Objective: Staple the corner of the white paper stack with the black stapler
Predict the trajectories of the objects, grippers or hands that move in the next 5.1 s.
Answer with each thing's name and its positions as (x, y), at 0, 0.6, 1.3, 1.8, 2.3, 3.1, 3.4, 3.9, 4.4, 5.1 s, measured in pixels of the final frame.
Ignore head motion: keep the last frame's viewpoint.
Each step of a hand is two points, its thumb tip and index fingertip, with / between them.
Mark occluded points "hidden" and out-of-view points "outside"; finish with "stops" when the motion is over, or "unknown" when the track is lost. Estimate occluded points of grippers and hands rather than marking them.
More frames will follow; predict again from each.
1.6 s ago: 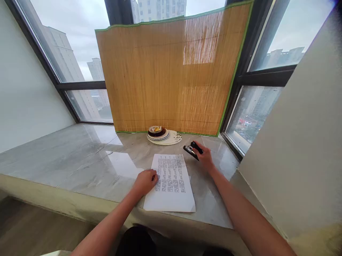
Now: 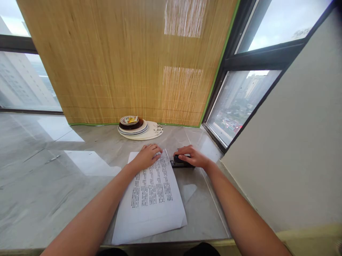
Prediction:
black stapler: (182, 161) (179, 159) (172, 161) (171, 163) (170, 163) (179, 163) stops
white printed paper stack: (151, 192) (155, 191) (159, 192) stops
left hand: (160, 155)/(163, 154) (168, 173)/(174, 160) (172, 177)/(177, 161) (172, 177)/(177, 162) (173, 177)/(177, 162) (172, 177)/(178, 161) (172, 178)/(177, 161) (172, 177)/(177, 161) (172, 178)/(177, 161) (171, 177)/(176, 156)
right hand: (178, 157)/(173, 158) (174, 164)/(171, 159) (168, 152)/(170, 159) (168, 155)/(171, 162) (167, 156)/(170, 162) (168, 159)/(168, 159) (170, 161)/(170, 163) stops

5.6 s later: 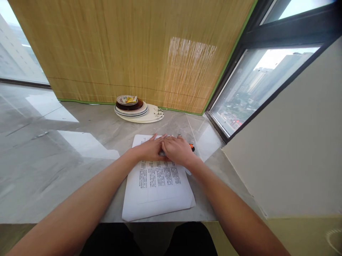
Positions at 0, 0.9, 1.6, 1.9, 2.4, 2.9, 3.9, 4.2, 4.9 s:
black stapler: (180, 148) (170, 142) (185, 141) (185, 140) (188, 137) (163, 162) (162, 165) stops
left hand: (169, 161)/(175, 142) (171, 161)/(176, 149) (170, 156)/(177, 140) (170, 155)/(176, 140) (168, 146)/(172, 142) (154, 132)/(160, 133) (151, 127)/(156, 128) (145, 125)/(150, 124) (140, 122)/(132, 132)
right hand: (166, 146)/(166, 147) (165, 140)/(166, 143) (179, 147)/(180, 138) (180, 147)/(185, 139) (186, 136)/(186, 131) (150, 154)/(157, 152) (154, 148)/(154, 154) (166, 158)/(166, 161) (156, 142)/(158, 133)

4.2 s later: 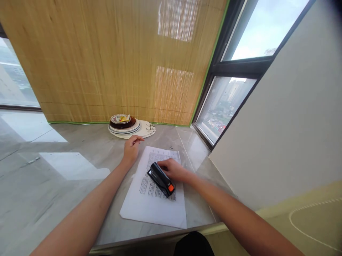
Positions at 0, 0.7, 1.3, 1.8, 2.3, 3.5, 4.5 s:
black stapler: (161, 179) (161, 179) (161, 179) (161, 179) (157, 168) (161, 153) (160, 152)
white printed paper stack: (157, 186) (156, 183) (137, 187) (155, 191) (168, 187) stops
left hand: (140, 141)/(144, 141) (135, 140)/(128, 150) (120, 136)/(115, 146) (151, 155)/(149, 160) (155, 159)/(158, 158) (148, 140)/(152, 144) (144, 137)/(149, 141)
right hand: (161, 171)/(161, 175) (151, 157)/(152, 147) (136, 159)/(139, 147) (154, 156)/(154, 154) (157, 168)/(151, 159) (171, 147)/(171, 154) (161, 154)/(159, 149)

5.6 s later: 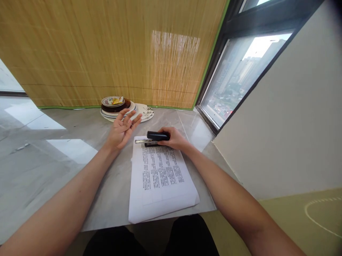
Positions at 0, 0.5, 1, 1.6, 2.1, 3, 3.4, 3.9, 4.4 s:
small strip of staples: hidden hidden hidden hidden (132, 127) (139, 132) hidden hidden hidden
small strip of staples: (125, 123) (141, 131) (160, 123) (181, 124) (182, 128) stops
left hand: (134, 121)/(129, 112) (145, 131)/(143, 121) (133, 120)/(135, 120) (124, 133)/(128, 129) (136, 126)/(139, 123) (146, 134)/(147, 128) (144, 129)/(145, 128) (144, 128)/(146, 125) (148, 138)/(147, 127)
right hand: (157, 143)/(158, 136) (144, 137)/(142, 133) (162, 125)/(157, 122) (179, 125)/(179, 124) (161, 145)/(156, 136) (163, 141)/(159, 132) stops

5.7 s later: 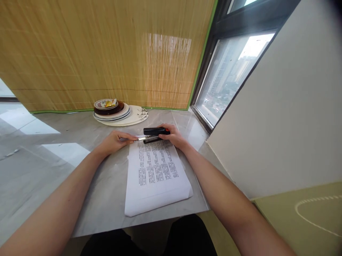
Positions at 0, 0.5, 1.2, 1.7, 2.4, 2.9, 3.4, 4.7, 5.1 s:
black stapler: (156, 134) (148, 139) (171, 146) (171, 146) (171, 146) (171, 146) (148, 147) (149, 136) (145, 135)
white printed paper stack: (157, 173) (146, 176) (171, 178) (127, 187) (134, 186) (152, 179) stops
left hand: (136, 142)/(137, 140) (138, 142)/(135, 132) (114, 118)/(113, 131) (93, 119)/(92, 135) (127, 129)/(130, 131) (131, 134)/(136, 133) (134, 141)/(143, 143) (130, 136)/(136, 127) (132, 138)/(137, 133)
right hand: (159, 136)/(157, 131) (150, 140)/(148, 134) (176, 130)/(175, 132) (136, 134)/(135, 130) (147, 143)/(141, 142) (157, 141)/(153, 143) (159, 142)/(156, 141) (154, 140)/(147, 133) (158, 137)/(143, 135)

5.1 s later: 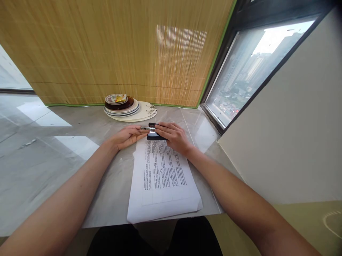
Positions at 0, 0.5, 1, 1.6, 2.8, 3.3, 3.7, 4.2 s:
black stapler: (156, 132) (163, 127) (160, 138) (166, 137) (166, 137) (160, 137) (168, 127) (166, 131)
small strip of staples: (143, 129) (140, 129) (133, 119) (138, 131) (184, 126) (183, 125) hidden hidden
small strip of staples: hidden hidden hidden hidden (134, 128) (136, 124) (141, 122) (146, 128)
left hand: (142, 134)/(147, 129) (140, 132)/(146, 126) (134, 120)/(135, 115) (136, 135)/(141, 125) (136, 129)/(137, 128) (139, 125)/(139, 124) (143, 124)/(144, 122) (148, 128)/(149, 126)
right hand: (167, 134)/(153, 131) (164, 133)/(162, 126) (161, 143)/(160, 138) (148, 144)/(139, 138) (184, 126)/(182, 126) (161, 142)/(157, 133) (166, 132)/(166, 125) (165, 136)/(163, 128)

